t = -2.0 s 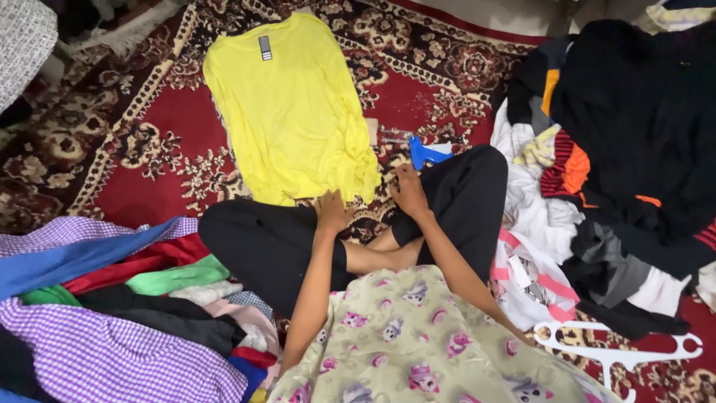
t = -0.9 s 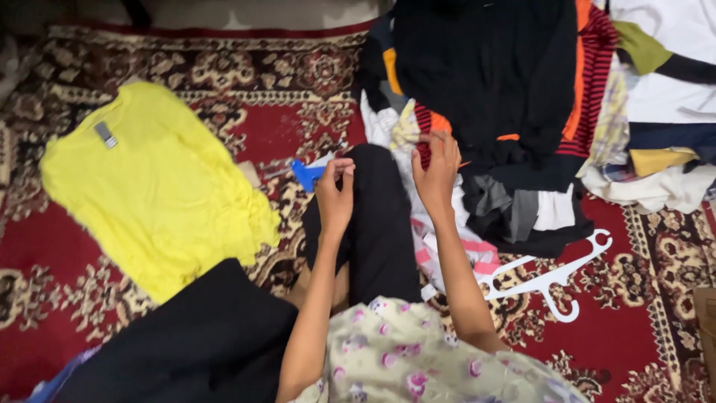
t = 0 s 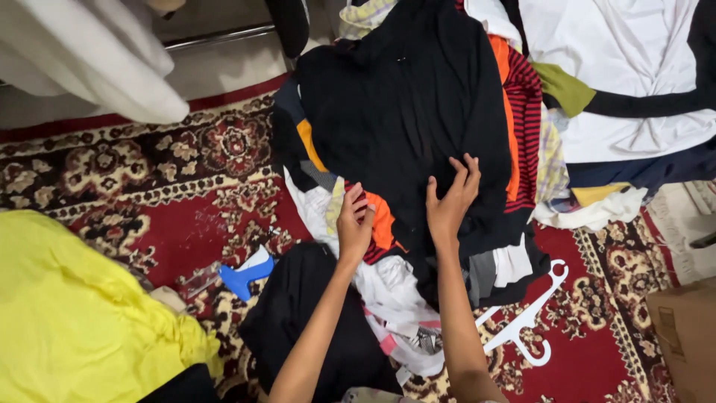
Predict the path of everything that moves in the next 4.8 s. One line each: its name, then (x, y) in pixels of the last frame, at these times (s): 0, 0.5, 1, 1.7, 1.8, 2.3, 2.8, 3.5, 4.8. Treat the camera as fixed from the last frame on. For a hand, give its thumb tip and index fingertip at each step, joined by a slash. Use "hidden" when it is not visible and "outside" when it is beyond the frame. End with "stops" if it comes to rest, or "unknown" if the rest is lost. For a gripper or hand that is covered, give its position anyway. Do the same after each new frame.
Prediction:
black garment: (412, 129) (404, 118) (403, 122) (393, 123) (393, 123) (392, 125) (386, 125) (380, 154) (214, 298)
left hand: (370, 207)/(358, 184) (374, 169)/(350, 139) (369, 169)/(331, 145) (380, 159)/(350, 164) (385, 161)/(354, 154) (375, 156)/(345, 152) (382, 154)/(352, 144) (307, 173)/(330, 177) outside
right hand: (435, 177)/(450, 162) (440, 134)/(475, 111) (458, 130)/(464, 135) (437, 143)/(480, 130) (433, 145)/(463, 132) (447, 153)/(447, 141) (426, 162)/(441, 153) (442, 176)/(445, 181) (277, 270)/(281, 244)

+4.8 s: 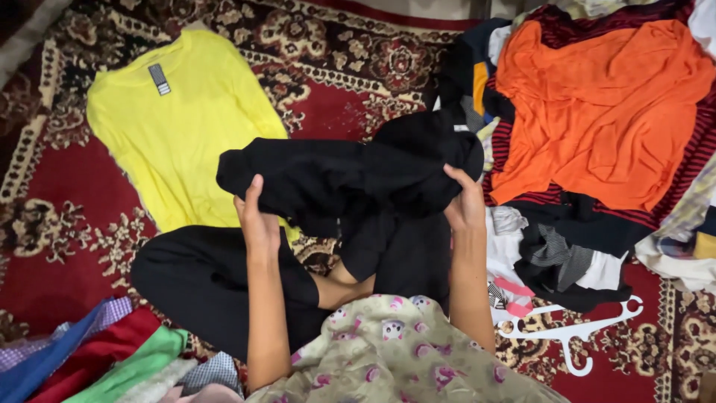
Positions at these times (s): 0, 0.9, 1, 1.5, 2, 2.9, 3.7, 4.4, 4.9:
black garment: (358, 174) (380, 221) (385, 221) (385, 224) (381, 225) (373, 224) (375, 214) (372, 213) (362, 225)
left hand: (257, 175)/(250, 181) (312, 250)/(290, 222) (311, 244)/(288, 199) (345, 227)/(340, 209) (328, 230)/(324, 240) (328, 196)/(328, 213) (308, 204)/(303, 203) (300, 196)/(308, 189) (307, 199)/(308, 180)
right hand: (443, 166)/(451, 149) (442, 200)/(466, 175) (441, 201)/(479, 166) (360, 201)/(364, 181) (355, 180)/(353, 179) (356, 184)/(357, 181) (407, 150)/(408, 163) (387, 158)/(387, 155) (306, 206)/(306, 198)

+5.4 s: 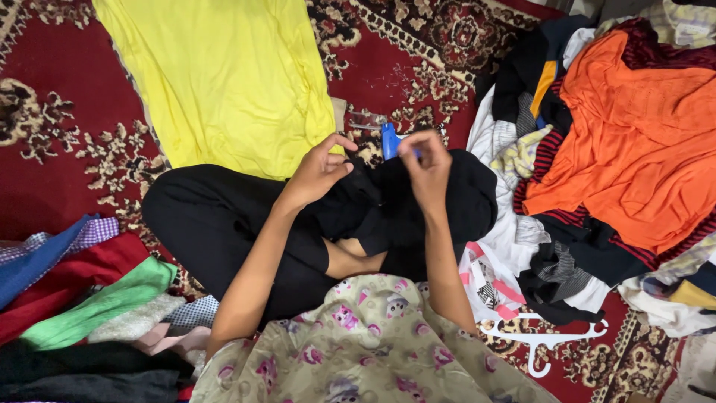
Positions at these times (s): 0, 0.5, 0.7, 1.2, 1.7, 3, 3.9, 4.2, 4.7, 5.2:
blue and white tagging gun: (393, 142) (393, 142) (393, 142) (393, 142) (393, 142) (393, 142) (393, 142) (385, 141) (384, 118) (385, 154)
striped paper clothing tag: hidden hidden hidden hidden (472, 268) (447, 210) (349, 167) (339, 162) (336, 145) (342, 158)
left hand: (351, 165)/(358, 144) (347, 167)/(355, 160) (388, 174)/(390, 166) (505, 253)/(515, 248) (498, 268)/(502, 269) (446, 216)/(456, 204) (357, 168)/(345, 150) (344, 159)/(336, 144) (339, 153)/(332, 138) (347, 156)/(342, 137)
right hand: (400, 144)/(404, 141) (463, 167)/(467, 156) (491, 203)/(490, 197) (495, 269)/(491, 270) (475, 278)/(478, 268) (445, 211)/(454, 209) (385, 143)/(386, 138) (394, 158)/(395, 127) (376, 135)/(384, 112) (390, 154)/(364, 153)

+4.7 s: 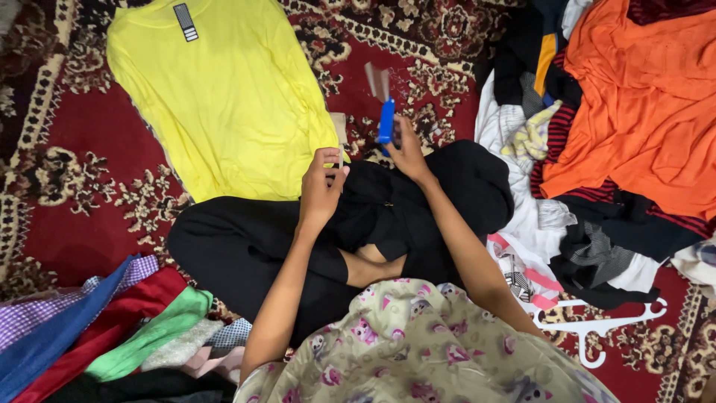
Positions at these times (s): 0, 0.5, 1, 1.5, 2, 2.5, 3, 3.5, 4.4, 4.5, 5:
blue and white tagging gun: (387, 123) (392, 159) (392, 166) (389, 170) (388, 170) (396, 162) (405, 164) (399, 181) (398, 179) (402, 174) (417, 168)
striped paper clothing tag: (341, 159) (348, 170) (354, 172) (361, 173) (363, 173) (375, 163) (383, 165) (377, 184) (373, 181) (382, 177) (397, 165)
left hand: (345, 166)/(336, 153) (352, 168)/(345, 151) (356, 172)/(352, 154) (366, 176)/(357, 169) (361, 174)/(360, 158) (335, 187)/(325, 175) (357, 170)/(348, 180) (348, 167)/(346, 159) (348, 166)/(351, 148) (344, 167)/(351, 150) (352, 188)/(373, 151)
right hand: (383, 141)/(386, 118) (397, 157)/(373, 160) (395, 168)/(373, 167) (392, 176)/(378, 170) (388, 178)/(374, 167) (397, 168)/(376, 156) (404, 173)/(385, 155) (403, 192)/(376, 175) (399, 188)/(374, 174) (404, 183)/(379, 168) (425, 175)/(396, 164)

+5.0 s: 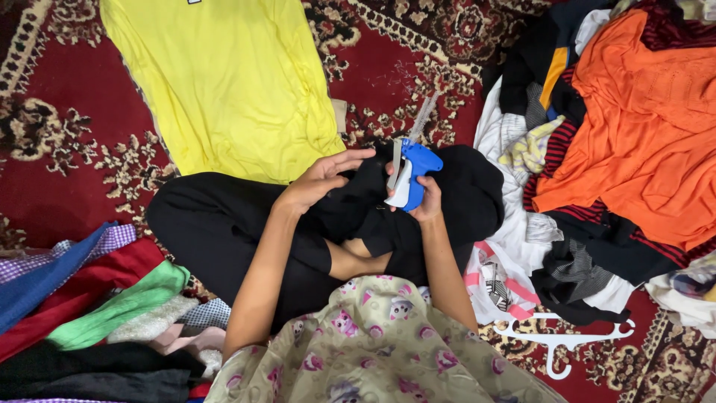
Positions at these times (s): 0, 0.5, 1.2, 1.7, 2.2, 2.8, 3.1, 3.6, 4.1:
blue and white tagging gun: (414, 170) (395, 181) stops
striped paper clothing tag: (395, 165) (373, 179) (369, 179) (370, 179) (372, 179) (369, 179) stops
left hand: (347, 183)/(372, 148) (350, 167)/(359, 135) (350, 164)/(359, 139) (351, 164)/(359, 141) (352, 160)/(360, 143) (351, 161)/(358, 143) (353, 162)/(358, 142) (356, 170)/(354, 149) (354, 163)/(353, 155)
right hand: (422, 178)/(394, 163) (398, 189)/(374, 172) (394, 190)/(370, 173) (394, 192)/(370, 173) (396, 192)/(371, 175) (394, 191)/(370, 172) (394, 192)/(370, 174) (388, 191)/(367, 178) (390, 184)/(367, 173)

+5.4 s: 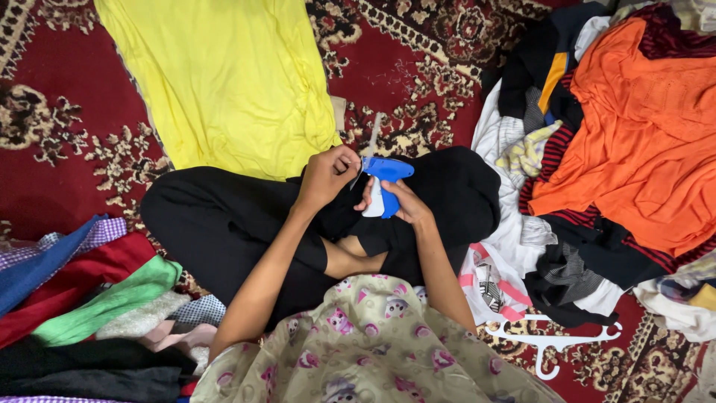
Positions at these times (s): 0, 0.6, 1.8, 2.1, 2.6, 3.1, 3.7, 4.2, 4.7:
blue and white tagging gun: (385, 181) (387, 180) (391, 179) (390, 178) (394, 174) (388, 175) (400, 171) (398, 161) (403, 159)
striped paper clothing tag: (357, 179) (359, 178) (361, 176) (363, 177) (358, 167) (353, 165) (345, 170) stops
left hand: (356, 169)/(357, 162) (357, 172)/(360, 163) (358, 166)/(361, 162) (358, 162)/(361, 157) (344, 153)/(346, 149) (332, 148)/(332, 148) (329, 150)/(329, 144) (342, 165)/(332, 159) (341, 156)/(335, 145)
right hand: (379, 181)/(365, 183) (379, 175)/(371, 186) (381, 176)/(379, 191) (384, 174)/(381, 174) (392, 170)/(373, 176) (386, 173)/(367, 182) (402, 166)/(380, 171) (401, 161)/(379, 158) (395, 168)/(376, 153)

